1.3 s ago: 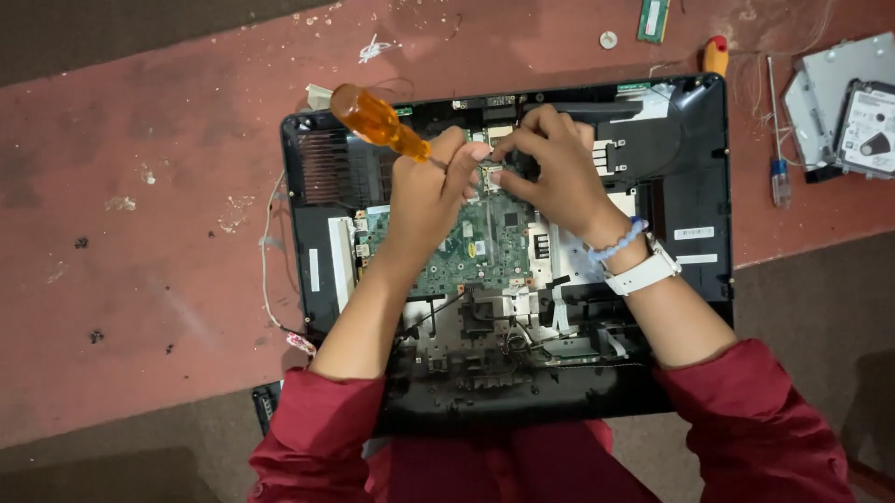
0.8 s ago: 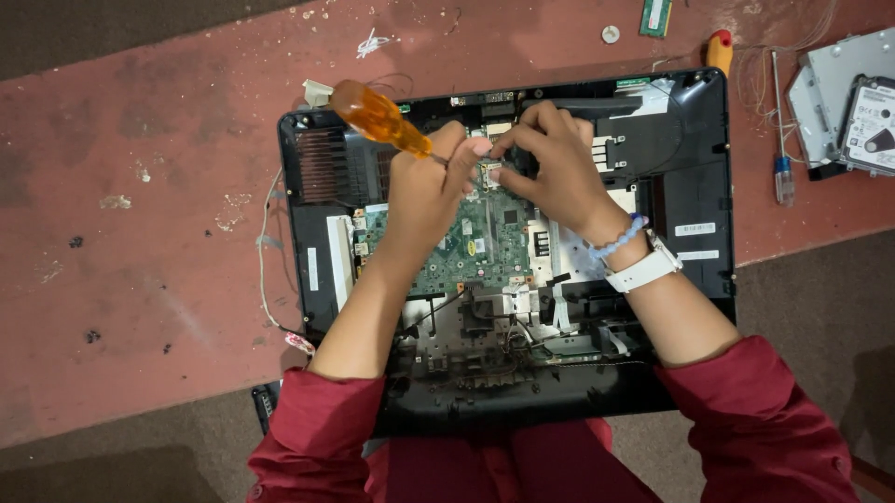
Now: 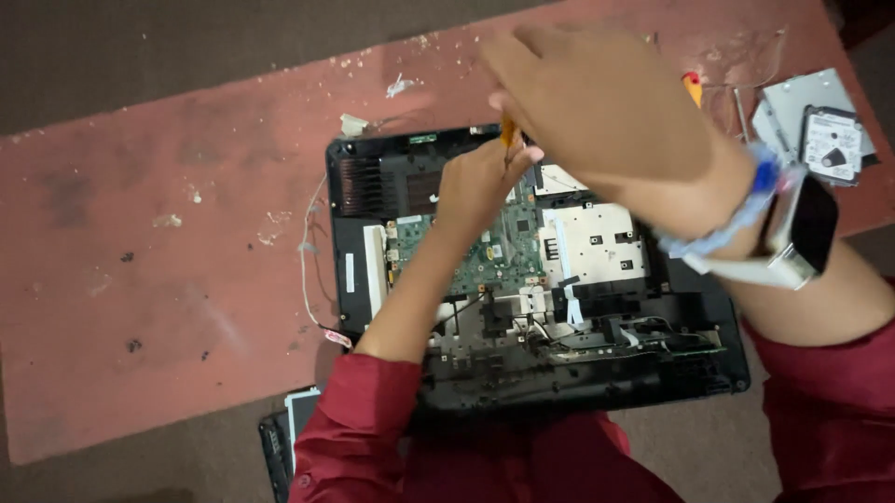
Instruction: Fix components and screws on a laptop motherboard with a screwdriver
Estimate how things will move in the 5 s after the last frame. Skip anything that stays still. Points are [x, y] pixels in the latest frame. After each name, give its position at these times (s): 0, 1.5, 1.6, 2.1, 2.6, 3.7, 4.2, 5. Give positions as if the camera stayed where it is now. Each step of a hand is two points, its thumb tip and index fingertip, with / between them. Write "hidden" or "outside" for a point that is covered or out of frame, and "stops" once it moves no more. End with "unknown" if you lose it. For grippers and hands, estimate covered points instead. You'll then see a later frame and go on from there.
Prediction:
long screwdriver with translucent orange handle: [508, 137] [535, 121] [527, 124] [535, 113] [528, 118] [387, 89] [427, 96] [431, 101]
left hand: [535, 157]/[504, 171] [515, 165]/[517, 171] [516, 167]/[511, 166] [510, 161]/[516, 162] [518, 171]/[507, 171] [462, 128]/[456, 143] [489, 148]/[478, 162] [489, 149]/[479, 165]
right hand: [509, 90]/[523, 78] [515, 133]/[503, 137] [512, 136]/[494, 140] [522, 131]/[495, 131] [524, 131]/[494, 109] [508, 190]/[500, 175] [505, 197]/[499, 182] [504, 197]/[500, 181]

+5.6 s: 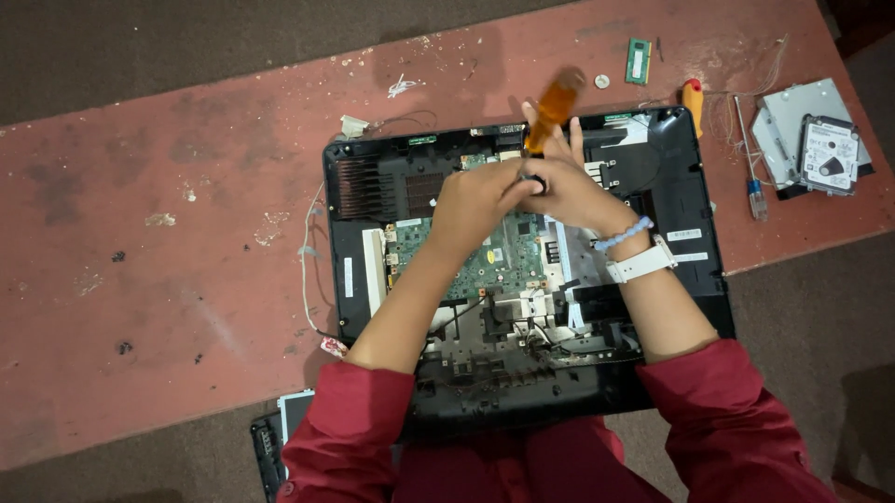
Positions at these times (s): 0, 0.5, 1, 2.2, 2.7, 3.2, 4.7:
long screwdriver with translucent orange handle: [534, 145] [474, 117] [61, 208] [133, 453] [113, 464] [113, 470] [120, 463]
small wireless card with white label: [508, 195] [508, 195] hidden hidden [517, 187] [571, 139] [720, 164]
left hand: [537, 184]/[527, 170] [521, 166]/[485, 183] [233, 202]/[212, 249] [184, 369]/[204, 381] [166, 369]/[189, 381] [173, 377]/[189, 394] [155, 367]/[166, 374]
right hand: [507, 202]/[513, 182] [505, 203]/[504, 180] [523, 192]/[516, 184] [250, 322]/[241, 299] [525, 205]/[517, 180] [573, 156]/[576, 135] [536, 264]/[525, 239]

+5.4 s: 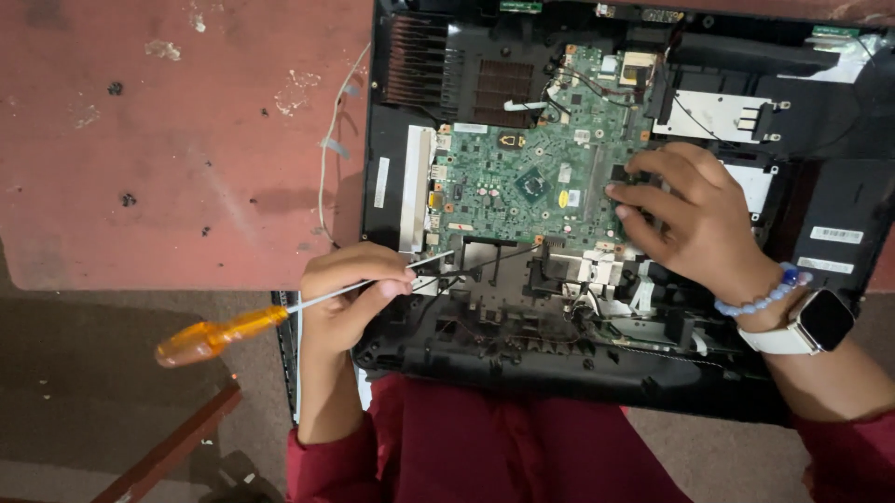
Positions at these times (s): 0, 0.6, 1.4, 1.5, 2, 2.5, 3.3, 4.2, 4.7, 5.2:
long screwdriver with translucent orange handle: [281, 313] [365, 359] [350, 391] [354, 401] [447, 387] [460, 380] [535, 220] stops
small wireless card with white label: outside outside outside outside outside outside [587, 129] [628, 115] stops
open black laptop chassis with motherboard: [622, 207] [622, 207] [622, 207] [622, 207] [586, 236] [602, 232] [606, 211] stops
left hand: [401, 280]/[411, 278] [428, 307]/[411, 299] [409, 308]/[384, 340] [399, 311]/[385, 333] [487, 320]/[463, 325] [488, 315]/[483, 266] [509, 133]/[499, 114] [609, 109]/[605, 127] stops
right hand: [622, 202]/[615, 195] [617, 205]/[618, 193] [611, 192]/[613, 181] [609, 193]/[612, 178] [810, 212]/[804, 182] outside [576, 142]/[580, 111] [643, 96]/[638, 85] [659, 73]/[645, 69] [661, 68]/[642, 68]

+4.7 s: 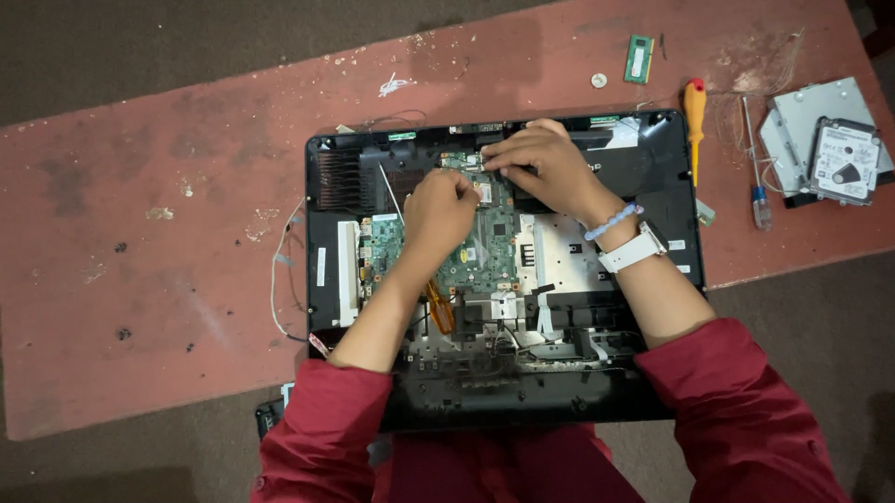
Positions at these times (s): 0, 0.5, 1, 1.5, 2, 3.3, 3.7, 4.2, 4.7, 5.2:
left hand: [471, 193]/[477, 204] [473, 194]/[475, 204] [481, 191]/[470, 179] [474, 180]/[470, 177] [457, 185]/[450, 189] [466, 181]/[464, 195] [468, 180]/[463, 194] [470, 179]/[463, 193] [407, 176]/[411, 141] [178, 385]/[186, 375]
right hand: [500, 166]/[488, 165] [499, 163]/[485, 165] [501, 152]/[486, 150] [501, 157]/[485, 143] [484, 186]/[473, 145] [486, 186]/[477, 168] [478, 183]/[484, 175] [476, 184]/[484, 177] [493, 173]/[489, 168] [480, 222]/[473, 230]

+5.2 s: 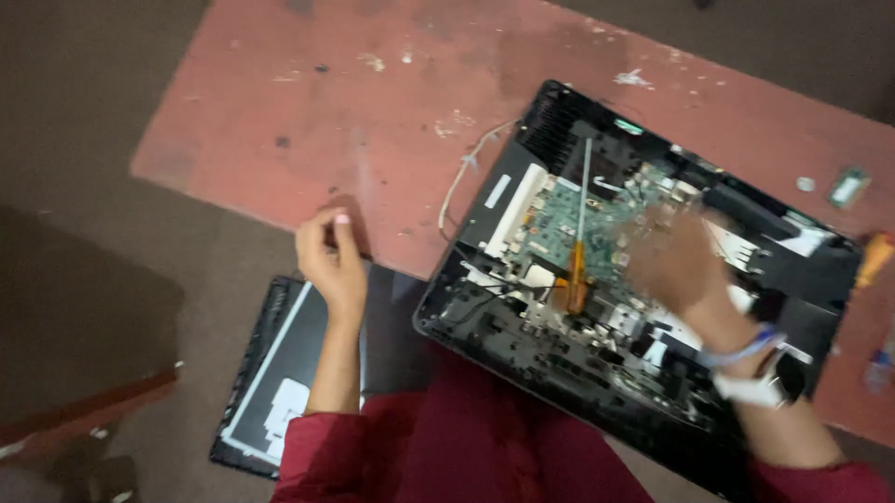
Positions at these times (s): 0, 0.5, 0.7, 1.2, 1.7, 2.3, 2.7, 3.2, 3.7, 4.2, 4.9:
long screwdriver with translucent orange handle: [579, 246] [628, 246] [523, 210] [446, 207] [520, 227] [620, 309] [690, 402] [678, 414] [675, 412] [704, 408] [718, 417]
tiny black screw: hidden hidden hidden [345, 188] [369, 203] [448, 251] [492, 258] [549, 269] [533, 281] [539, 283] [545, 264]
left hand: [337, 218]/[343, 214] [302, 232]/[311, 229] [285, 238]/[297, 235] [286, 233]/[308, 230] [361, 219]/[362, 199] [440, 250]/[447, 243] [444, 225]/[526, 195] [466, 230]/[558, 204] [484, 226]/[555, 213] [503, 236]/[553, 228] [538, 258]/[532, 265]
right hand: [644, 241]/[630, 244] [707, 294]/[668, 271] [582, 221]/[570, 208] [481, 232]/[487, 200] [589, 260]/[600, 219] [724, 369]/[704, 311] outside/[812, 478] outside/[792, 496] outside/[795, 473] [820, 498]/[838, 461] outside/[844, 488]

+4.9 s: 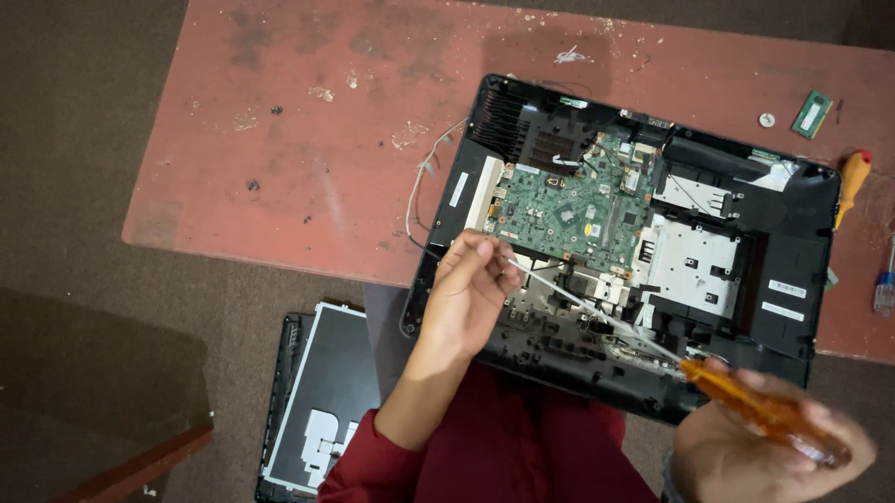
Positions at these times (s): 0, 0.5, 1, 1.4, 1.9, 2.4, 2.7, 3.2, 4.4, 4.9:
long screwdriver with translucent orange handle: [687, 366] [652, 369] [637, 373] [627, 368] [592, 367] [582, 365] [577, 367] [565, 363] [601, 334] [597, 204]
tiny black screw: [496, 250] [498, 242] [494, 238] [492, 224] hidden hidden hidden hidden hidden hidden
left hand: [488, 246]/[484, 253] [486, 236]/[500, 234] [484, 231]/[506, 222] [489, 229]/[508, 225] [474, 206]/[496, 199] [477, 204]/[495, 198] [490, 201]/[500, 206] [494, 196]/[503, 201] [604, 273]/[604, 253] [620, 182]/[623, 171]
right hand: [796, 455]/[816, 413] [739, 483]/[768, 425] [712, 466]/[748, 433] [707, 435]/[657, 398] [622, 416]/[643, 409] [602, 432]/[650, 409] [592, 456]/[637, 431] [594, 446]/[600, 425] [605, 428]/[630, 418] [649, 174]/[700, 106]

